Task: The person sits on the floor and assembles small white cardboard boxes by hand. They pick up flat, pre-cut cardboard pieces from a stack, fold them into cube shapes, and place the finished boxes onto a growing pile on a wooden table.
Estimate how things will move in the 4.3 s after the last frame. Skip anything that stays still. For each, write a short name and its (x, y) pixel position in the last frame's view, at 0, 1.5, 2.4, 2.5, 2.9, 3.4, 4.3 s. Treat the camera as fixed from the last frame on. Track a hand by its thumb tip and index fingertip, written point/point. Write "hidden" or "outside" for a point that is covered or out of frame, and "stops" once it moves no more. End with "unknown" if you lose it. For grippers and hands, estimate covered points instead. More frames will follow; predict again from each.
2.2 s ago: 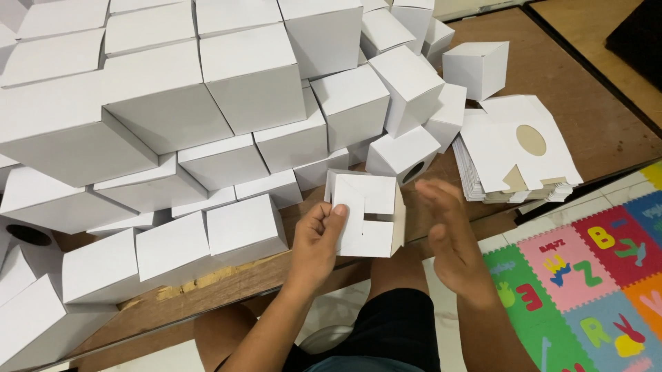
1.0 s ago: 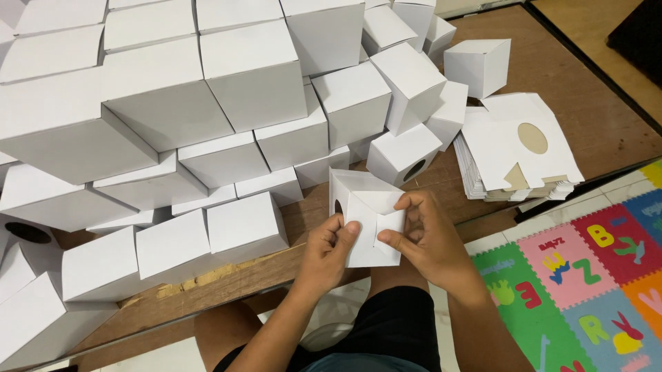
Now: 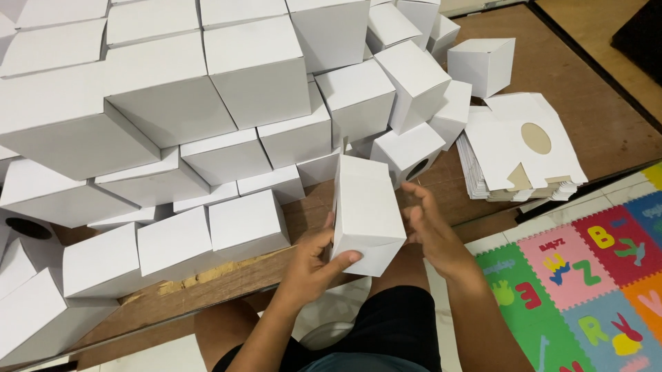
small white cardboard box: (366, 214) (358, 199) (364, 200) stops
left hand: (366, 255)/(356, 255) (346, 191)/(331, 177) (348, 206)/(331, 194) (346, 208)/(332, 196) (347, 206)/(334, 195) (346, 208)/(335, 195) (340, 198)/(338, 196)
right hand: (416, 203)/(401, 188) (382, 219)/(383, 201) (379, 222)/(382, 203) (375, 223)/(375, 198) (378, 217)/(366, 197) (382, 221)/(364, 204) (379, 226)/(364, 208)

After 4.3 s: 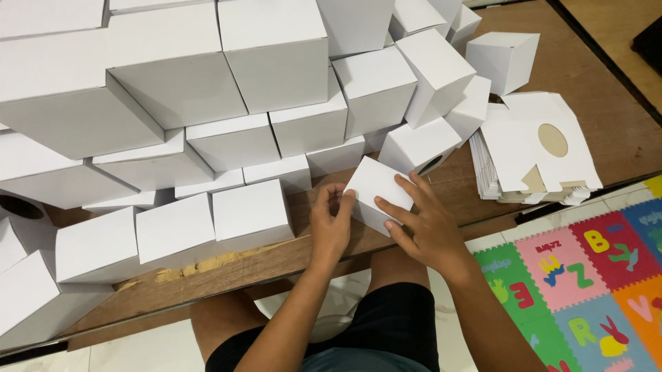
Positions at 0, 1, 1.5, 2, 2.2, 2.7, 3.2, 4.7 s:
small white cardboard box: (379, 193) (456, 195) (513, 69) (489, 68) stops
white cardboard box with oval hole: (538, 142) (538, 142) (538, 142) (538, 142) (536, 145) (537, 148) (529, 193) (364, 232)
left hand: (350, 192)/(348, 189) (375, 202)/(375, 186) (475, 189)/(478, 185) (488, 182)/(485, 176) (496, 184)/(488, 176) (492, 196)/(479, 185) (526, 220)/(505, 184) (321, 259)/(338, 241)
right hand: (389, 222)/(374, 203) (452, 242)/(515, 190) (479, 105)/(572, 73) (484, 158)/(534, 134) (488, 164)/(535, 138) (495, 168)/(538, 139) (513, 239)/(514, 219) (392, 254)/(398, 220)

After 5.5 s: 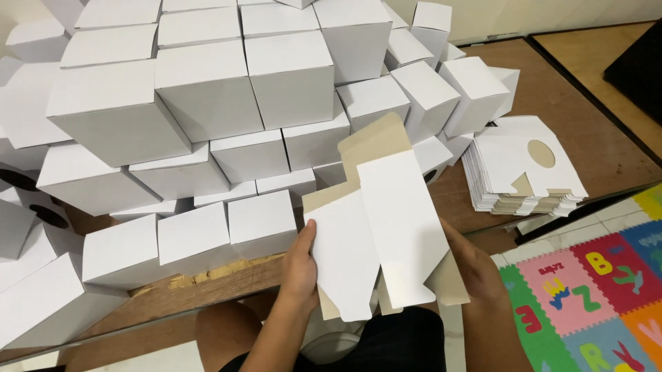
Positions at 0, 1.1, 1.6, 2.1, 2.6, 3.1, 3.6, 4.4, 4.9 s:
white cardboard box with oval hole: (381, 227) (385, 250) (385, 254) (395, 240) (395, 241) (399, 233) (394, 202) (384, 207) (384, 214)
left hand: (312, 223)/(332, 224) (351, 233)/(356, 240) (373, 261)/(375, 240) (374, 236)/(381, 230) (372, 231)/(380, 226) (373, 221)/(378, 222) (372, 208)/(370, 217) (373, 226)/(365, 233) (357, 223)/(365, 220)
right hand: (431, 238)/(420, 223) (385, 249)/(395, 244) (383, 263)/(393, 253) (419, 241)/(409, 199) (406, 247)/(402, 208) (430, 218)/(435, 180) (393, 241)/(396, 222) (393, 246)/(391, 234) (446, 231)/(446, 184)

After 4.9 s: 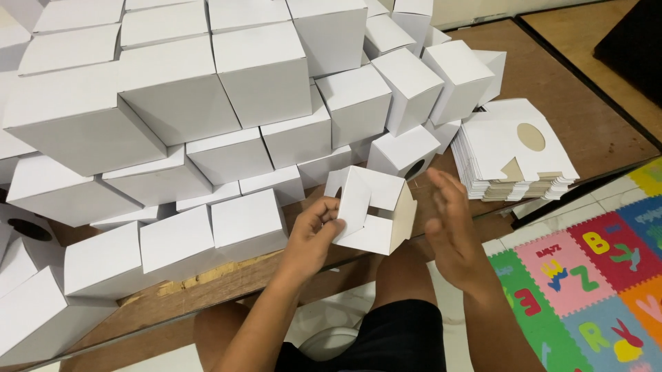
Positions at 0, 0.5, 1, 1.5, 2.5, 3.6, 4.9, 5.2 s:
white cardboard box with oval hole: (369, 209) (366, 215) (363, 209) (363, 211) (374, 217) (353, 192) (361, 195) (359, 199)
left hand: (343, 219)/(350, 215) (350, 217)/(359, 226) (354, 212)/(358, 235) (357, 216)/(359, 238) (362, 273)/(368, 247) (328, 192)/(321, 169) (337, 200)/(331, 176) (337, 199)/(330, 182)
right hand: (431, 223)/(430, 175) (402, 230)/(398, 205) (386, 226)/(409, 216) (382, 228)/(405, 214) (426, 210)/(388, 198) (376, 199)/(387, 181) (373, 203)/(401, 154) (367, 220)/(376, 199)

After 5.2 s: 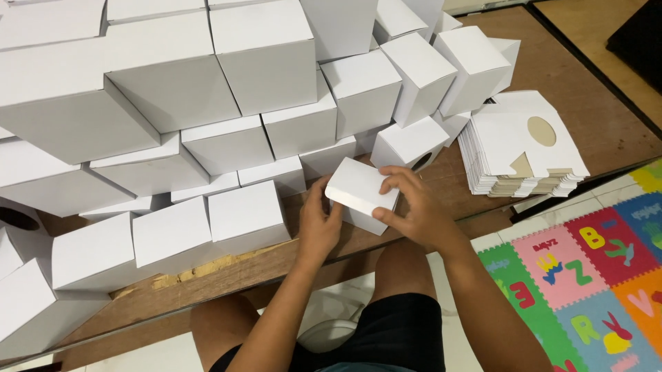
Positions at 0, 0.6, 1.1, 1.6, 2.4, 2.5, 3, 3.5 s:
white cardboard box with oval hole: (363, 193) (370, 194) (371, 193) (371, 193) (397, 158) (403, 116) (356, 31) (349, 33)
left hand: (340, 193)/(333, 174) (357, 197)/(344, 176) (351, 185)/(346, 169) (346, 186)/(346, 173) (359, 187)/(343, 152) (367, 166)/(342, 118) (379, 120)/(344, 74) (394, 143)/(374, 98)
right hand: (372, 215)/(381, 194) (375, 208)/(363, 188) (376, 213)/(360, 193) (374, 216)/(359, 196) (398, 202)/(457, 138) (407, 158)/(469, 88) (383, 55)/(401, 4) (412, 86)/(432, 41)

